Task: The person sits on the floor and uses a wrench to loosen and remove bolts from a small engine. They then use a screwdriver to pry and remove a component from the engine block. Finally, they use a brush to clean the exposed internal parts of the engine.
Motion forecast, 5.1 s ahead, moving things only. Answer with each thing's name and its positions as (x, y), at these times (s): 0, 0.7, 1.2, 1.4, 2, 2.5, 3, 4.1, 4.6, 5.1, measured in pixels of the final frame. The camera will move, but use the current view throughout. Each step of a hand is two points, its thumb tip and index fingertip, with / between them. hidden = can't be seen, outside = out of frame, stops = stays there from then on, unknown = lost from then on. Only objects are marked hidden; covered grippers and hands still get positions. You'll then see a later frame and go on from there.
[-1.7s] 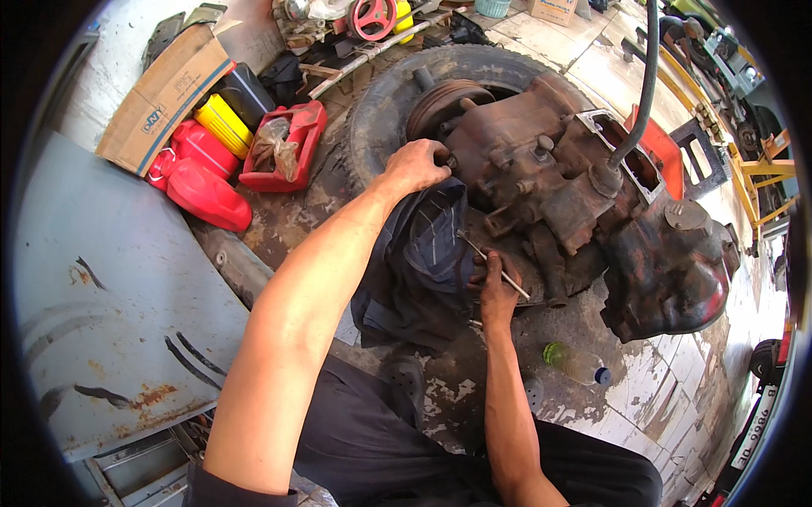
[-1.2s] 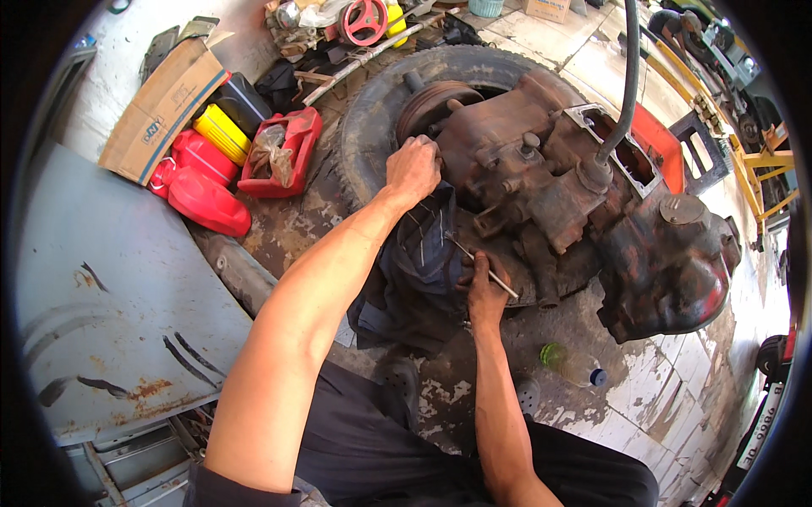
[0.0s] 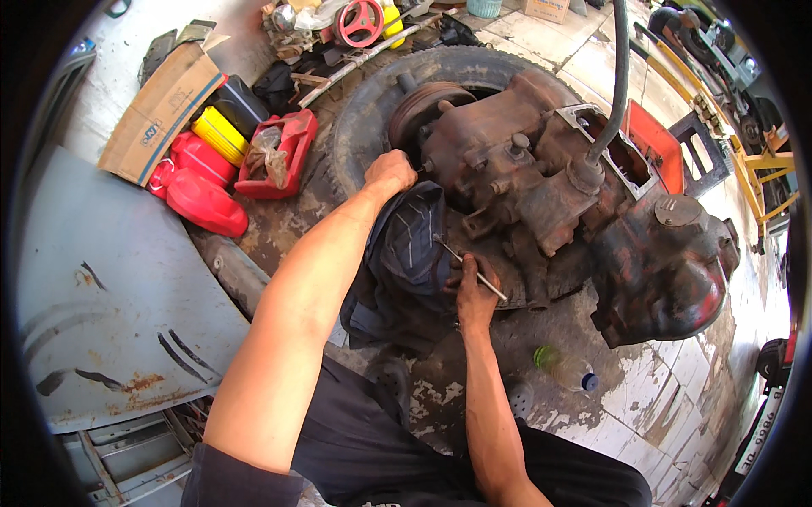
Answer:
thin metal-handled brush: (475, 271) (471, 269) (472, 270) (470, 269) (470, 269) (470, 270) (469, 271) (477, 270) (476, 270) (491, 209)
left hand: (408, 174)/(404, 168) (435, 178)/(423, 157) (429, 182)/(413, 161) (438, 181)/(419, 160) (425, 182)/(414, 171) (431, 177)/(421, 171) (423, 182)/(422, 178) (431, 162)/(425, 163) (430, 162)/(418, 170) (406, 197)/(396, 188)
right hand: (468, 255)/(462, 254) (466, 255)/(460, 254) (466, 256)/(460, 257) (465, 255)/(458, 255) (464, 256)/(458, 256) (464, 256)/(458, 256) (464, 255)/(457, 256) (470, 255)/(463, 255) (470, 254)/(462, 254) (469, 195)/(467, 200)

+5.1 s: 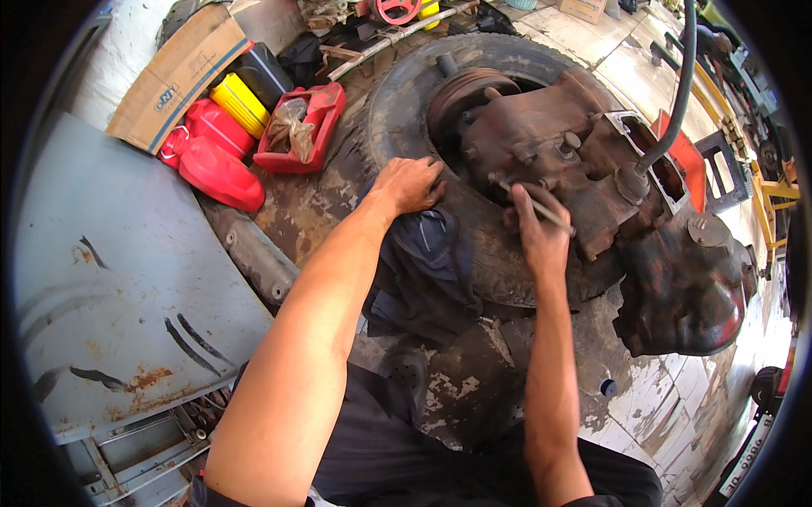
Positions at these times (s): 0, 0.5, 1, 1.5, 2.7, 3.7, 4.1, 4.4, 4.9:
thin metal-handled brush: (537, 207) (510, 161) (501, 156) (505, 164) (702, 361) (697, 374) stops
left hand: (444, 183)/(434, 173) (438, 179)/(429, 174) (442, 177)/(432, 173) (440, 177)/(430, 172) (488, 146)/(467, 143) (484, 136)/(459, 151) (483, 136)/(457, 151) (481, 141)/(459, 153) (394, 132)/(361, 143)
right hand: (517, 189)/(512, 194) (492, 155)/(497, 158) (485, 153)/(490, 154) (485, 156)/(488, 155) (704, 312)/(723, 342) (727, 333)/(722, 320) (725, 322)/(717, 313) (721, 326)/(716, 317) (721, 339)/(718, 324)

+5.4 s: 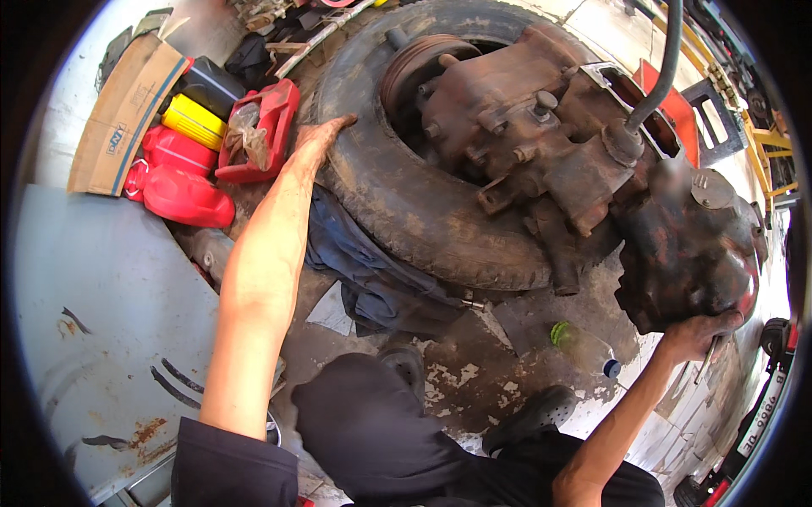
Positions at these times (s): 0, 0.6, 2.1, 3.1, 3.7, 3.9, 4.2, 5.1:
thin metal-handled brush: (707, 356) (722, 357) (699, 342) hidden (608, 344) (598, 352) (596, 357) (613, 379)
rusty engine and gearbox assembly: (596, 162) (612, 175) (610, 182) (602, 177) stops
worn black tire: (467, 142) (471, 154) (471, 154) (494, 166) stops
clear plastic bottle with blue cap: (584, 350) (584, 350) (584, 350) (582, 349) (575, 353) (564, 358) (571, 368) (593, 389)
silver socket wrench: (469, 304) (469, 304) (469, 304) (469, 304) (469, 304) (460, 302) (450, 300) (574, 356)
left hand: (352, 118)/(323, 133) (352, 140)/(303, 151) (358, 153)/(305, 146) (550, 265)/(521, 253) (472, 352)/(483, 342) (424, 333)/(440, 327) (410, 309)/(414, 300) (549, 365)/(546, 346)
right hand: (725, 310)/(728, 303) (736, 306)/(748, 300) (683, 338)/(700, 314) (592, 358)/(619, 353) (601, 377)/(623, 367) (591, 383)/(611, 372) (592, 385)/(612, 378) (609, 403)/(623, 394)

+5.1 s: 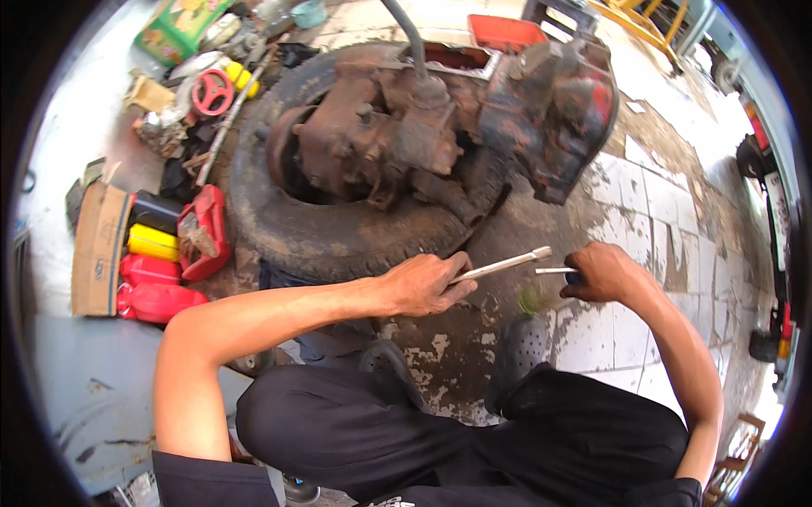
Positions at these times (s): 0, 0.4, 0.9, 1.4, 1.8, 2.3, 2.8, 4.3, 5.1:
thin metal-handled brush: (556, 270) (448, 232) (60, 243) hidden hidden hidden hidden (256, 106) (306, 112)
clear plastic bottle with blue cap: (546, 292) (450, 279) (124, 404) hidden hidden hidden hidden (249, 153) (197, 198)
silver socket wrench: (492, 267) (377, 170) (85, 258) hidden hidden hidden hidden hidden hidden
left hand: (468, 284)/(460, 272) (364, 215)/(356, 208) (122, 367)/(113, 334) unknown
right hand: (567, 294)/(579, 279) (466, 258)/(476, 228) (97, 335)/(81, 286) unknown

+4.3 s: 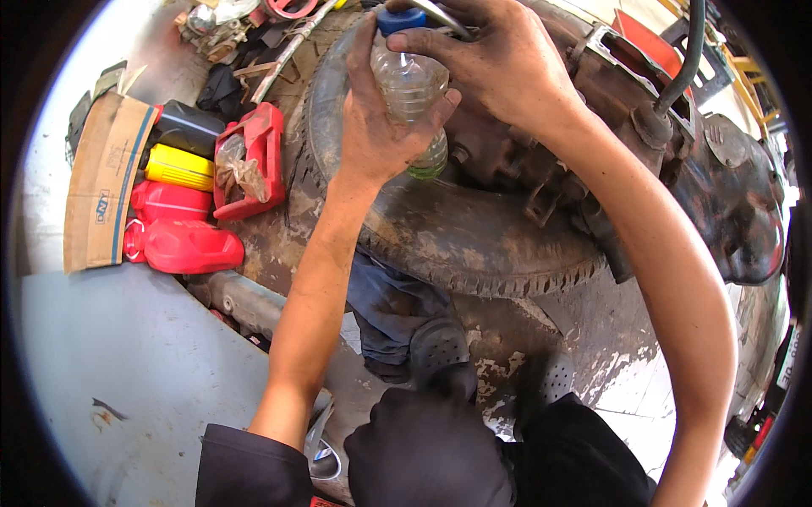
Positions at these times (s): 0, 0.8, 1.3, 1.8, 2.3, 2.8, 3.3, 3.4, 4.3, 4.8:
thin metal-handled brush: (439, 15) (492, 57) (437, 85) (431, 74) (438, 66) (429, 65) (458, 53) (443, 81) (424, 55) (434, 109)
clear plastic bottle with blue cap: (412, 95) (264, 138) (257, 203) (281, 215) (285, 205) (289, 204) stops
left hand: (455, 95)/(370, 16) (295, 120)/(217, 94) (273, 190)/(236, 193) (301, 196)/(274, 196) (293, 182)/(268, 185) (291, 150)/(259, 140) (382, 153)/(355, 135) (383, 155)/(358, 138) (404, 162)/(358, 119) (396, 158)/(361, 123)
right hand: (408, 35)/(408, 0) (476, 37)/(478, 63) (403, 85)/(410, 82) (404, 81)/(414, 78) (412, 76)/(415, 79) (450, 38)/(429, 58) (430, 63)/(430, 50) (420, 84)/(418, 73) (425, 66)/(409, 51) (421, 92)/(418, 83)

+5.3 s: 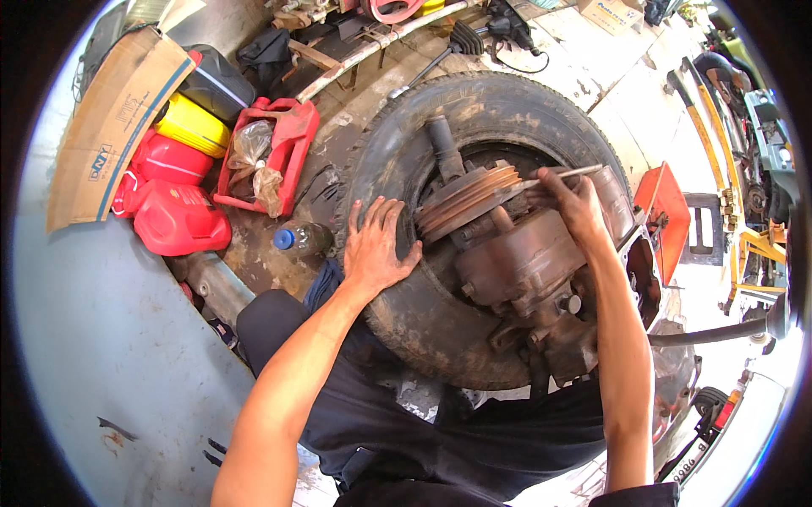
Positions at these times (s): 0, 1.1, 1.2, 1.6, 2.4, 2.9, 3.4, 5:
thin metal-handled brush: (558, 176) (555, 168) (572, 162) (483, 202) (469, 239) (528, 162) (514, 169) (561, 201)
left hand: (414, 245)/(398, 202) (414, 245)/(396, 205) (416, 243)/(398, 204) (416, 243)/(396, 204) (407, 241)/(395, 215) stops
right hand: (547, 168)/(540, 174) (547, 156)/(538, 165) (553, 153)/(549, 158) (469, 192)/(469, 176) (450, 223)/(450, 210) (503, 162)/(506, 164) (497, 161)/(500, 164) (529, 190)/(527, 186)

